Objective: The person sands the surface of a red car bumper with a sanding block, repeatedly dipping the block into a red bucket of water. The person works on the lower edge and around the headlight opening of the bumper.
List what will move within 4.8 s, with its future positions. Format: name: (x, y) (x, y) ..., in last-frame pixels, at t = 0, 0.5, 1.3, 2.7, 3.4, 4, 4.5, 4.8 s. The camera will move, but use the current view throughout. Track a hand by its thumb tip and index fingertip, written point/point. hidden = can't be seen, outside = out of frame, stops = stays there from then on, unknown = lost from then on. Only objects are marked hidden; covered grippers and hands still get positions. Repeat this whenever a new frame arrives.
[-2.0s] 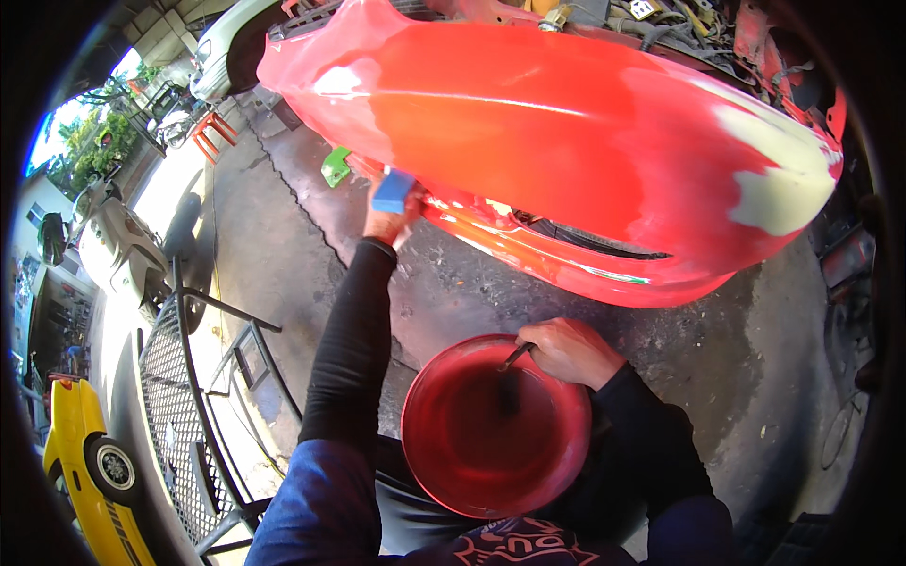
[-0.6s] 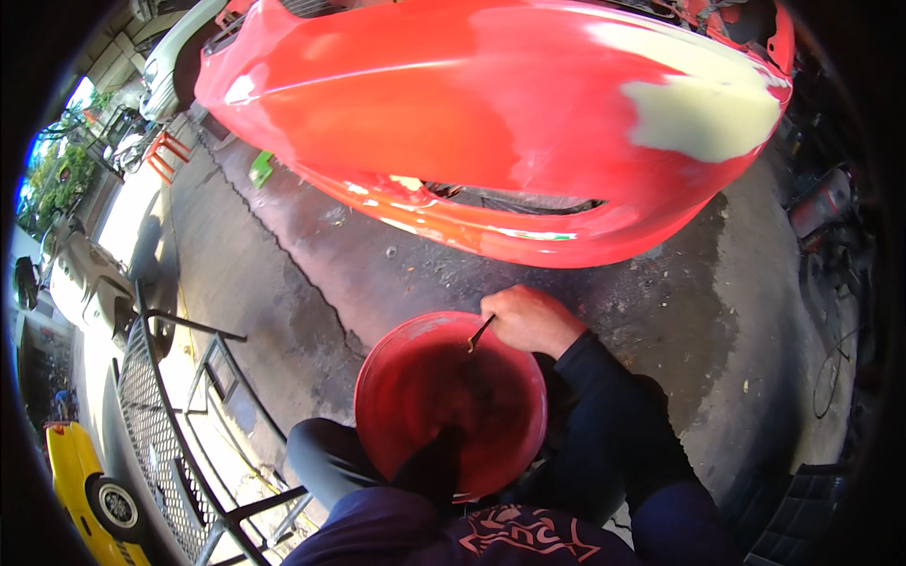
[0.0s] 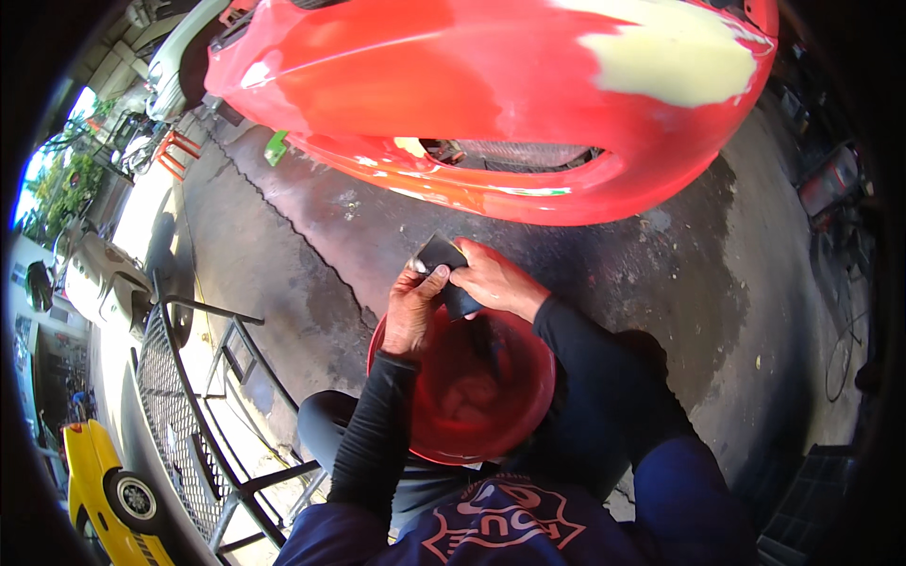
dark folded sandpaper: (443, 269) (371, 158) (365, 152) (399, 170) (342, 175) (364, 144) (371, 152) (368, 150)
left hand: (437, 265)/(432, 249) (383, 148)/(367, 150) (395, 145)/(384, 142) (413, 156)/(397, 170) (351, 147)/(341, 153) (384, 124)/(378, 127) (400, 141)/(387, 149) (391, 137)/(387, 140)
right hand: (448, 270)/(449, 250) (480, 284)/(489, 263) (466, 303)/(476, 274) (461, 306)/(475, 266) (451, 316)/(473, 293) (459, 315)/(487, 301) stops

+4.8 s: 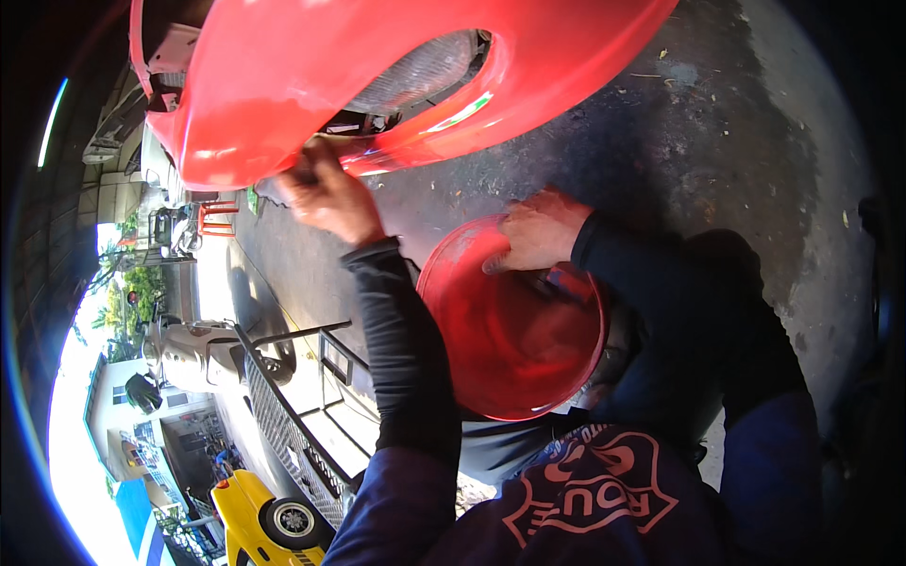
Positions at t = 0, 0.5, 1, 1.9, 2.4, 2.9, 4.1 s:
dark folded sandpaper: (307, 166) (327, 163) (347, 167) (318, 160) (313, 171) (319, 168) hidden
left hand: (320, 141)/(319, 145) (326, 144)/(325, 150) (332, 141)/(328, 144) (335, 138)/(327, 144) (319, 143)/(317, 151) (315, 144)/(310, 157) (566, 334)/(567, 327)
right hand: (487, 265)/(521, 235) (493, 271)/(525, 237) (490, 275)/(521, 236) (491, 275)/(519, 231) (491, 275)/(526, 237) (495, 277)/(528, 238) (520, 257)/(527, 222)

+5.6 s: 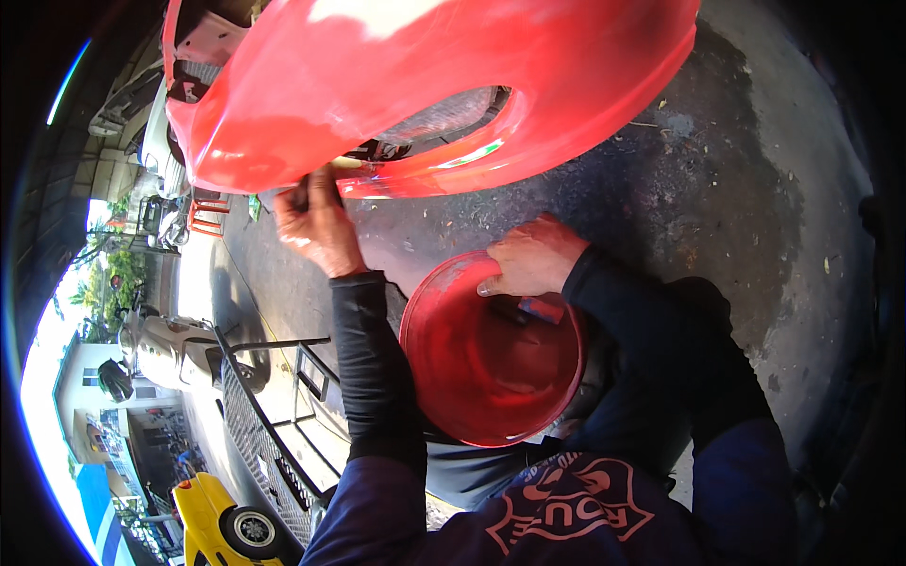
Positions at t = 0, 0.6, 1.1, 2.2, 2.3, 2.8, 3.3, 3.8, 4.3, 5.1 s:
dark folded sandpaper: (307, 194) (304, 189) (338, 183) (351, 187) (323, 185) (357, 182) (308, 185) (326, 181) (360, 204) hidden
left hand: (315, 165)/(310, 173) (321, 160)/(317, 161) (345, 161)/(347, 170) (347, 164)/(348, 181) (346, 166)/(339, 171) (354, 161)/(352, 169) (331, 161)/(331, 160) (330, 152)/(327, 150) (378, 190)/(368, 198) (513, 349)/(519, 339)
right hand: (488, 290)/(513, 264) (483, 296)/(508, 269) (483, 296)/(509, 266) (478, 307)/(507, 271) (479, 301)/(511, 267) (479, 299)/(507, 259) (477, 299)/(502, 261) (482, 302)/(502, 264) (488, 297)/(513, 260) (500, 291)/(523, 262)

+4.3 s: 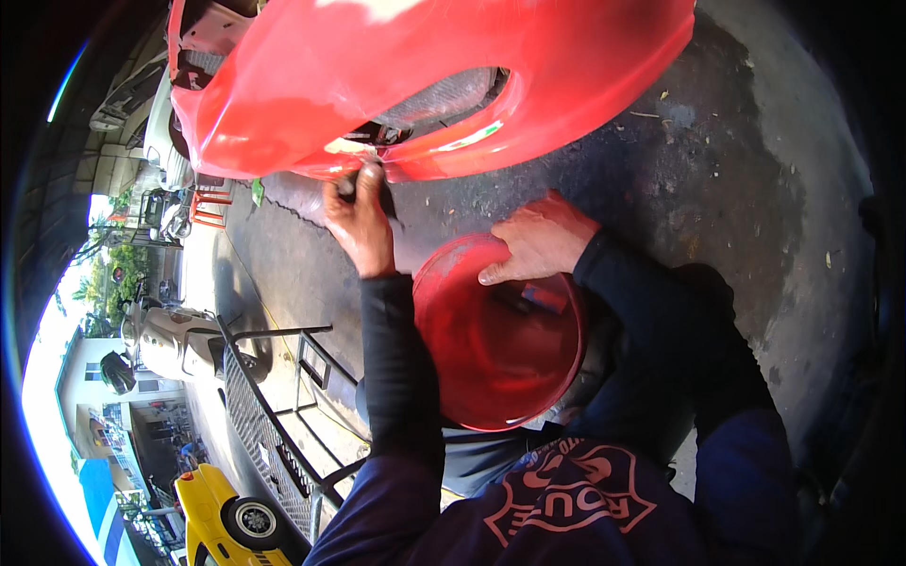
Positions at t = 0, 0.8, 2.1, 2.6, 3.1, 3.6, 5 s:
dark folded sandpaper: (362, 188) hidden (338, 174) (318, 175) (325, 174) (333, 175) (321, 168)
left hand: (380, 174)/(370, 182) (514, 335)/(521, 326) (332, 149)/(320, 156) (325, 153)/(317, 171) (333, 153)/(323, 170) (330, 150)/(320, 169) (336, 144)/(329, 159)
right hand: (489, 279)/(514, 243) (500, 275)/(524, 246) (494, 261)/(513, 226) (493, 259)/(515, 226) (488, 260)/(514, 226) stops

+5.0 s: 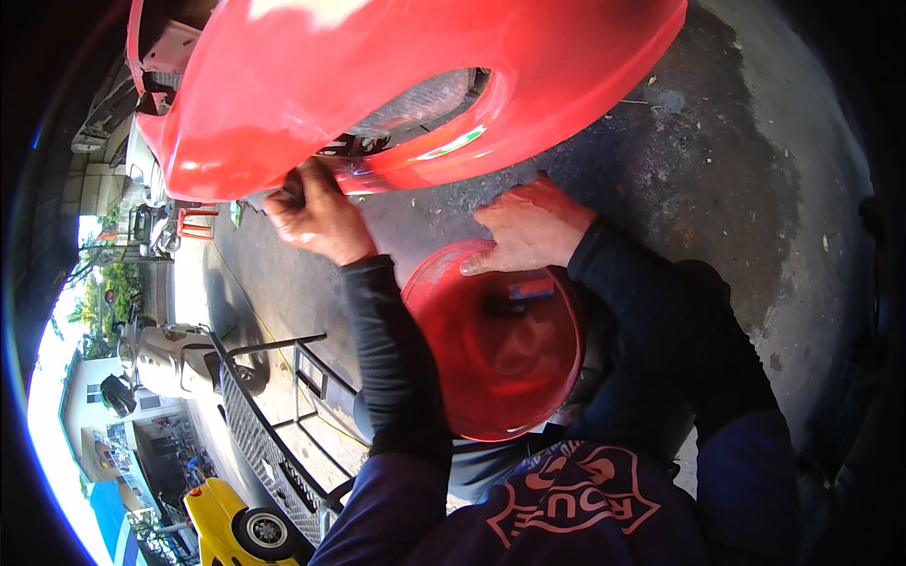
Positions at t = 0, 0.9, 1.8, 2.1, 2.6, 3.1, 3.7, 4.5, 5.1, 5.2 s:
dark folded sandpaper: (296, 185) (401, 230) (423, 239) (360, 135) (363, 134) (405, 187) (355, 155) (337, 153) (341, 152) (343, 149)
left hand: (309, 158)/(304, 175) (380, 212)/(388, 206) (413, 286)/(397, 257) (383, 271)/(370, 250) (400, 267)/(391, 246) (386, 260)/(378, 242) (400, 260)/(394, 242) stops
right hand: (473, 271)/(499, 225) (425, 250)/(436, 238) (413, 221)/(421, 211) (355, 146)/(365, 137) (349, 130)/(351, 124) (391, 178)/(397, 167) (348, 161)/(352, 147) (328, 145)/(332, 139) (342, 157)/(338, 143) (341, 155)/(340, 142)

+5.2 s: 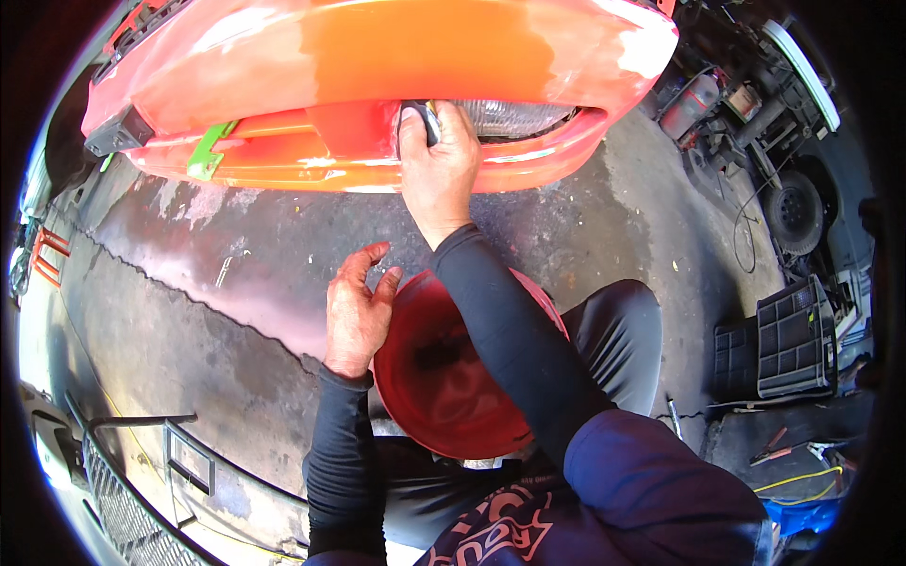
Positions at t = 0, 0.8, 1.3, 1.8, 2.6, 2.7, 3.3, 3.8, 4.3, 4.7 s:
dark folded sandpaper: (418, 122) (416, 119) (433, 144) (412, 132) (419, 138) (426, 152) (411, 143) (413, 136) (443, 160) (419, 144)
right hand: (414, 125)/(416, 114) (409, 116)/(409, 107) (425, 134)/(428, 127) (408, 128)/(411, 128) (414, 140)/(418, 140) (421, 145)/(424, 146) (410, 128)/(411, 128) (409, 118)/(410, 115) (439, 147)/(446, 142) (424, 122)/(426, 121)

